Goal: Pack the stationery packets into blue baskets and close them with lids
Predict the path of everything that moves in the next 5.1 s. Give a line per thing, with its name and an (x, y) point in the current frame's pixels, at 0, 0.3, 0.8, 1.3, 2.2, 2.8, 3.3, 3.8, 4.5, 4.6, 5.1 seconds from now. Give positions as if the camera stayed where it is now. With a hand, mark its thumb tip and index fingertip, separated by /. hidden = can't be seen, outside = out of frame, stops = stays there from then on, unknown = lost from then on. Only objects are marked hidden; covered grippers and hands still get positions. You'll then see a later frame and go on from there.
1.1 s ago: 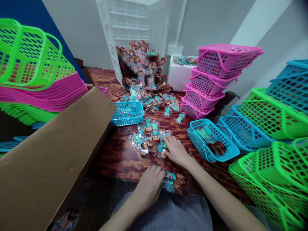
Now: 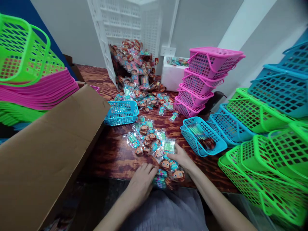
stack of doll-print stationery packets: (161, 178) (163, 176) (164, 174) (164, 173) (164, 172) (163, 173) (163, 173) (162, 173) (164, 170) stops
doll-print stationery packet: (169, 151) (163, 160) (167, 159) hidden hidden hidden hidden hidden hidden hidden hidden
doll-print stationery packet: hidden hidden hidden hidden (162, 137) (162, 137) (162, 137) (159, 138) (169, 142) (174, 141) (198, 141)
doll-print stationery packet: hidden hidden hidden hidden hidden hidden hidden hidden (161, 146) (165, 145) (188, 148)
left hand: (148, 183)/(159, 173) (149, 180)/(160, 173) (150, 179)/(162, 171) (151, 179)/(162, 172) (150, 179)/(161, 171) (149, 176)/(159, 164) (155, 175)/(164, 164) (151, 179)/(163, 163) (152, 180)/(165, 161) stops
right hand: (168, 154)/(168, 145) (170, 160)/(161, 156) (184, 162)/(171, 159) (182, 167)/(169, 153) (183, 170)/(170, 156) (175, 166)/(167, 163) (169, 146)/(168, 147) (159, 143)/(161, 134) (172, 145)/(170, 143) (177, 145)/(175, 143) (199, 145)/(196, 142)

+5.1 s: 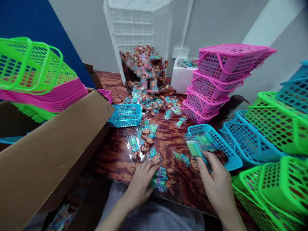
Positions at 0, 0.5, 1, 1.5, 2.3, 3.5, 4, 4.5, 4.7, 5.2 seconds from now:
stack of doll-print stationery packets: (161, 179) (160, 179) (161, 178) (164, 189) (165, 186) (168, 188) stops
doll-print stationery packet: (197, 154) (220, 168) (187, 182) (178, 164) (169, 174) hidden hidden hidden hidden hidden
doll-print stationery packet: (186, 160) (186, 160) (183, 185) hidden hidden hidden hidden hidden hidden hidden
doll-print stationery packet: (153, 132) (153, 132) (153, 132) (153, 132) (153, 132) (153, 132) (150, 128) (162, 132) (168, 135) (155, 125)
left hand: (147, 188)/(160, 168) (148, 186)/(161, 167) (147, 183)/(160, 168) (149, 191)/(165, 178) (149, 191)/(162, 175) (155, 188)/(172, 172) (162, 198)/(168, 172) (160, 196)/(167, 174) (160, 194)/(167, 176) (160, 197)/(168, 173)
right hand: (198, 159)/(197, 155) (223, 174)/(224, 171) (190, 185)/(188, 185) (184, 171)/(180, 154) (181, 185)/(171, 167) (173, 175)/(165, 174) (147, 129)/(154, 128) unknown

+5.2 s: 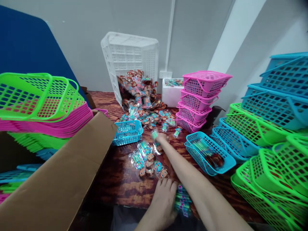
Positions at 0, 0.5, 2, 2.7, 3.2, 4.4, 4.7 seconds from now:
doll-print stationery packet: (156, 139) (167, 150) hidden hidden hidden hidden hidden
left hand: (177, 211)/(179, 184) (177, 209)/(179, 184) (167, 208)/(178, 183) (178, 206)/(180, 178) stops
right hand: (154, 135)/(157, 134) (171, 154)/(164, 144) (188, 183)/(177, 177) (171, 161)/(170, 163) (148, 143)/(151, 141) (137, 165)/(136, 156) (136, 165)/(136, 162)

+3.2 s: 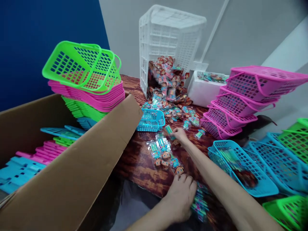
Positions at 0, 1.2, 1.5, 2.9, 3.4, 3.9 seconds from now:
stack of doll-print stationery packets: (200, 203) (198, 209) hidden (198, 206) (198, 208) (198, 209)
right hand: (169, 136)/(172, 135) (155, 153)/(155, 145) (153, 154)/(154, 150) (163, 149)/(162, 149) (152, 159)/(151, 155) (156, 155)/(151, 138)

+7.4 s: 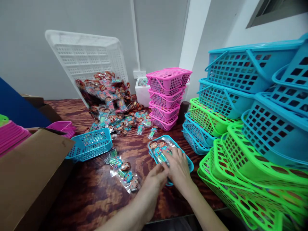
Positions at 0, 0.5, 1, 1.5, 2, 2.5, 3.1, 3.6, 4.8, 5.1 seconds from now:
stack of doll-print stationery packets: (167, 155) (170, 156) (171, 158) (169, 161) (173, 158) (171, 159) (170, 158) (172, 158) (178, 153) (178, 153)
doll-print stationery packet: (128, 178) (128, 178) (128, 178) (128, 178) (128, 178) (128, 178) (128, 178) (128, 178) (123, 171) (136, 172)
small bunch of doll-print stationery packets: (118, 162) (118, 162) (118, 162) (118, 162) (118, 162) (118, 162) (118, 162) (118, 162) (114, 164) (103, 169)
left hand: (170, 169)/(169, 163) (162, 158)/(167, 156) (169, 167)/(173, 157) (160, 165)/(162, 150) (160, 155)/(161, 147) (158, 152)/(156, 148) (152, 148)/(154, 150) (166, 161)/(171, 152) (115, 165)/(115, 158) (100, 179)/(98, 180)
right hand: (165, 160)/(162, 151) (169, 166)/(164, 159) (174, 167)/(167, 166) (171, 163)/(168, 154) (168, 169)/(162, 164) (175, 162)/(174, 165) (169, 163)/(165, 157) (169, 169)/(166, 166) (130, 174)/(130, 163) (146, 172)/(146, 168)

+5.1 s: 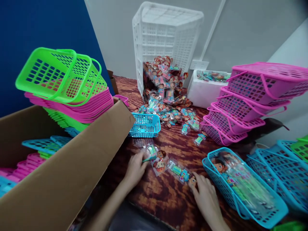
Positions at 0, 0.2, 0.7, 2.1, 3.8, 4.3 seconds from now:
doll-print stationery packet: (182, 175) (183, 182) (183, 186) (165, 156) hidden hidden
small bunch of doll-print stationery packets: (154, 155) (148, 156) (158, 178) (164, 168) (162, 158) (156, 173)
left hand: (148, 162)/(146, 161) (145, 160)/(141, 161) (151, 181)/(153, 177) (157, 165)/(162, 166) (157, 164)/(159, 155) (151, 177)/(153, 168)
right hand: (193, 181)/(192, 175) (193, 182)/(196, 188) (182, 183)/(183, 177) (167, 159)/(165, 158) (178, 118)/(181, 118) (184, 129)/(186, 127)

